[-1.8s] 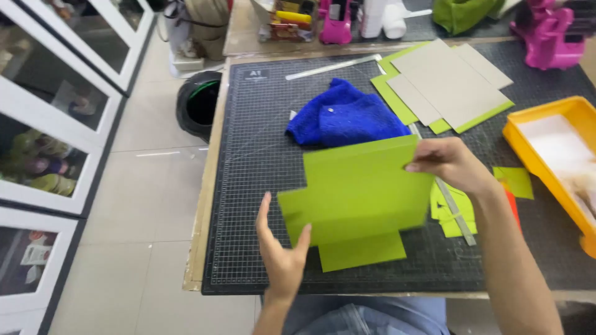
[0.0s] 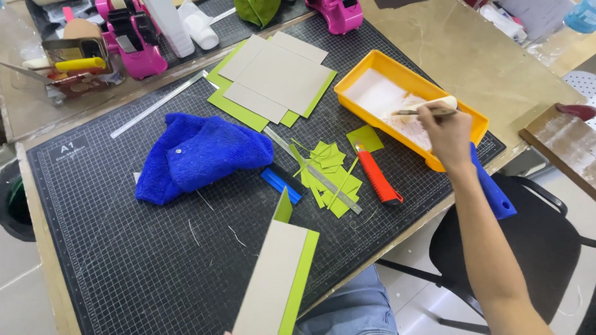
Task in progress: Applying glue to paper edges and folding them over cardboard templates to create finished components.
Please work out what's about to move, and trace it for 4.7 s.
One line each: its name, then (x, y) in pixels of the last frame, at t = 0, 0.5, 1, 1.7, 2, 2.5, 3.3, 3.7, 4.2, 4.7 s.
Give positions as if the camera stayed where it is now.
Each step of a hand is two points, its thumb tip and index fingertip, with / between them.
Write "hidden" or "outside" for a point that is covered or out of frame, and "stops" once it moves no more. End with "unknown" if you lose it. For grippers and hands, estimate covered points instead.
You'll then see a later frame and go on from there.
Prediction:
green-covered cardboard box template: hidden hidden (293, 275) (268, 279) (272, 283) (270, 271) (280, 272) (277, 273) (276, 272) (276, 267)
glue brush: (426, 112) (462, 116) (462, 114) outside outside (397, 267) outside outside (403, 309) outside
right hand: (418, 110)/(416, 113) (454, 109)/(450, 112) (452, 109)/(458, 125) outside outside (395, 261)/(394, 254) outside outside (363, 297)/(366, 283) outside

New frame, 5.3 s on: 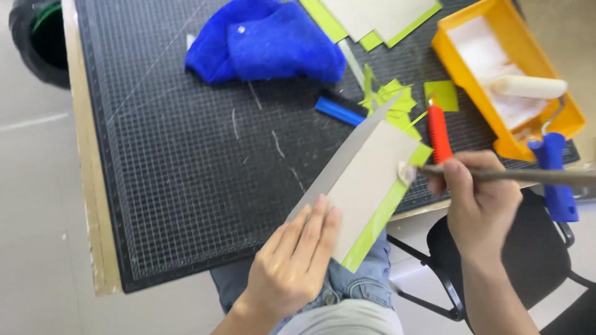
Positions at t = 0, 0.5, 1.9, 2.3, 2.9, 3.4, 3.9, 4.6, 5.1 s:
glue brush: (498, 175) (536, 157) (530, 149) (529, 173) (522, 169) (530, 164) (509, 194) (424, 294) (440, 308)
left hand: (320, 229)/(334, 211) (321, 230)/(332, 216) (315, 229)/(325, 218) (316, 229)/(325, 216) (310, 231)/(322, 214) (310, 231)/(321, 213) (312, 232)/(323, 213) (315, 227)/(330, 212) (328, 224)/(339, 207)
right hand: (453, 157)/(447, 167) (467, 137)/(458, 145) (488, 129)/(482, 138) (481, 177)/(475, 162) (474, 158)/(475, 158) (500, 150)/(495, 155) (451, 165)/(449, 164) (391, 292)/(384, 286) (412, 304)/(391, 290)

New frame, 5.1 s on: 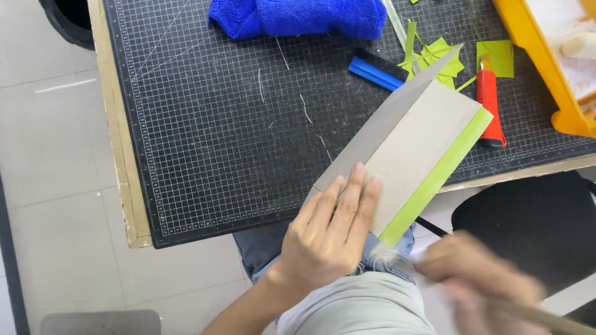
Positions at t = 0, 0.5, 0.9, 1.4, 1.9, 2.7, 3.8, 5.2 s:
green-covered cardboard box template: (410, 149) (413, 154) (417, 152) (418, 155) (340, 136) (300, 145) (293, 152) (298, 154)
glue brush: (484, 298) (561, 195) (520, 260) outside outside hidden hidden hidden
blue and black scraper: (377, 70) (377, 70) (377, 70) (377, 70) (368, 70) (355, 69) (373, 73) (373, 73)
left hand: (361, 199)/(375, 181) (356, 203)/(373, 184) (359, 203)/(375, 182) (365, 197)/(376, 182) (281, 155)/(283, 133) (234, 126)/(226, 125) (217, 127)/(178, 122) (259, 20)/outside
right hand: (452, 291)/(425, 272) (544, 166)/(541, 171) (477, 261)/(453, 256) (589, 76)/(570, 94) outside (365, 87)/(364, 71) (268, 100)/(318, 36) (267, 100)/(316, 36)

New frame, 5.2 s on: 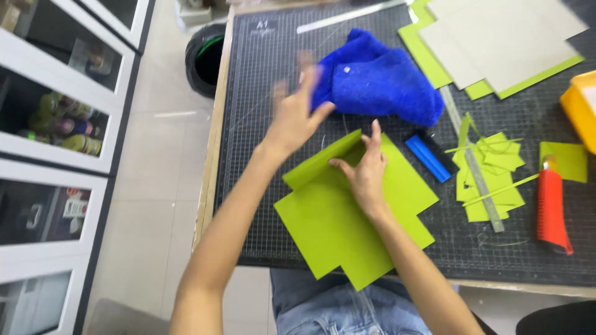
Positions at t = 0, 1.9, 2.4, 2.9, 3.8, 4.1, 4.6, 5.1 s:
green-covered cardboard box template: (346, 212) (364, 165) (358, 180) (351, 201) (352, 206) (349, 205) (353, 202) (348, 204)
blue and black scraper: (431, 155) (431, 155) (431, 155) (431, 155) (370, 139) (355, 134) (303, 159) (329, 147)
left hand: (335, 106)/(319, 65) (343, 93)/(336, 91) unknown
right hand: (329, 161)/(379, 120) (367, 151)/(368, 149) unknown

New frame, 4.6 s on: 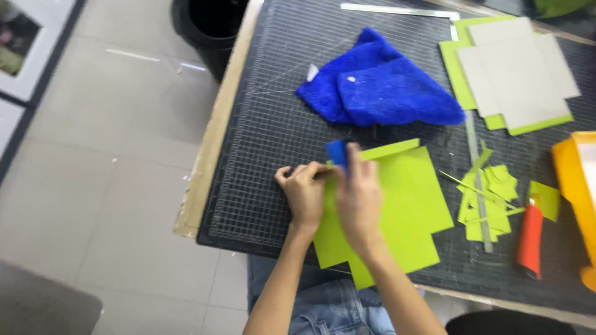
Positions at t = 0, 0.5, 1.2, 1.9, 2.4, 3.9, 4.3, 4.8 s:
green-covered cardboard box template: (384, 212) (375, 212) (376, 211) (365, 209) (380, 203) (386, 206) (379, 216) (382, 213)
blue and black scraper: (340, 155) (374, 149) (419, 127) (472, 171) stops
left hand: (332, 169)/(331, 170) (331, 169)/(329, 171) (331, 169)/(326, 170) (340, 152)/(333, 145) (415, 156)/(429, 146) (404, 151)/(418, 149) (413, 148)/(421, 147) (373, 146)/(385, 148)
right hand: (348, 165)/(359, 142) (364, 160)/(377, 139) (416, 143)/(437, 117) (408, 157)/(415, 151) (418, 153)/(417, 152) (434, 157)/(427, 148) (432, 148)/(422, 152) (421, 150)/(413, 153)

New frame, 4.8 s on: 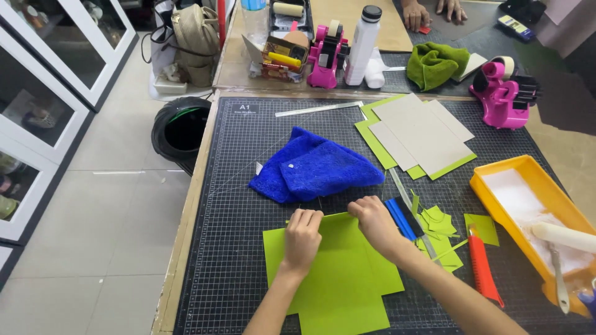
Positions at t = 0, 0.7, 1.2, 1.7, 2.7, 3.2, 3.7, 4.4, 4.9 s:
green-covered cardboard box template: (335, 274) (329, 273) (332, 274) (333, 270) (344, 263) (337, 265) (270, 221) (295, 265) (293, 262)
blue and black scraper: (403, 219) (403, 219) (403, 219) (392, 208) (305, 205) (406, 221) (402, 247) (397, 266) (373, 268)
left hand: (312, 217)/(321, 217) (299, 218)/(301, 219) (296, 217)/(294, 219) (289, 220)/(292, 218) (290, 226)/(291, 225) (283, 222)/(282, 221) (304, 290)/(311, 279) (342, 256)/(334, 230) (339, 254)/(335, 229)
right hand: (355, 211)/(349, 215) (328, 212)/(322, 214) (359, 209)/(350, 210) (386, 207)/(381, 197) (305, 214)/(313, 190) (395, 216)/(408, 203) (395, 259)/(404, 233) (390, 272)/(392, 246) (371, 270)/(366, 252)

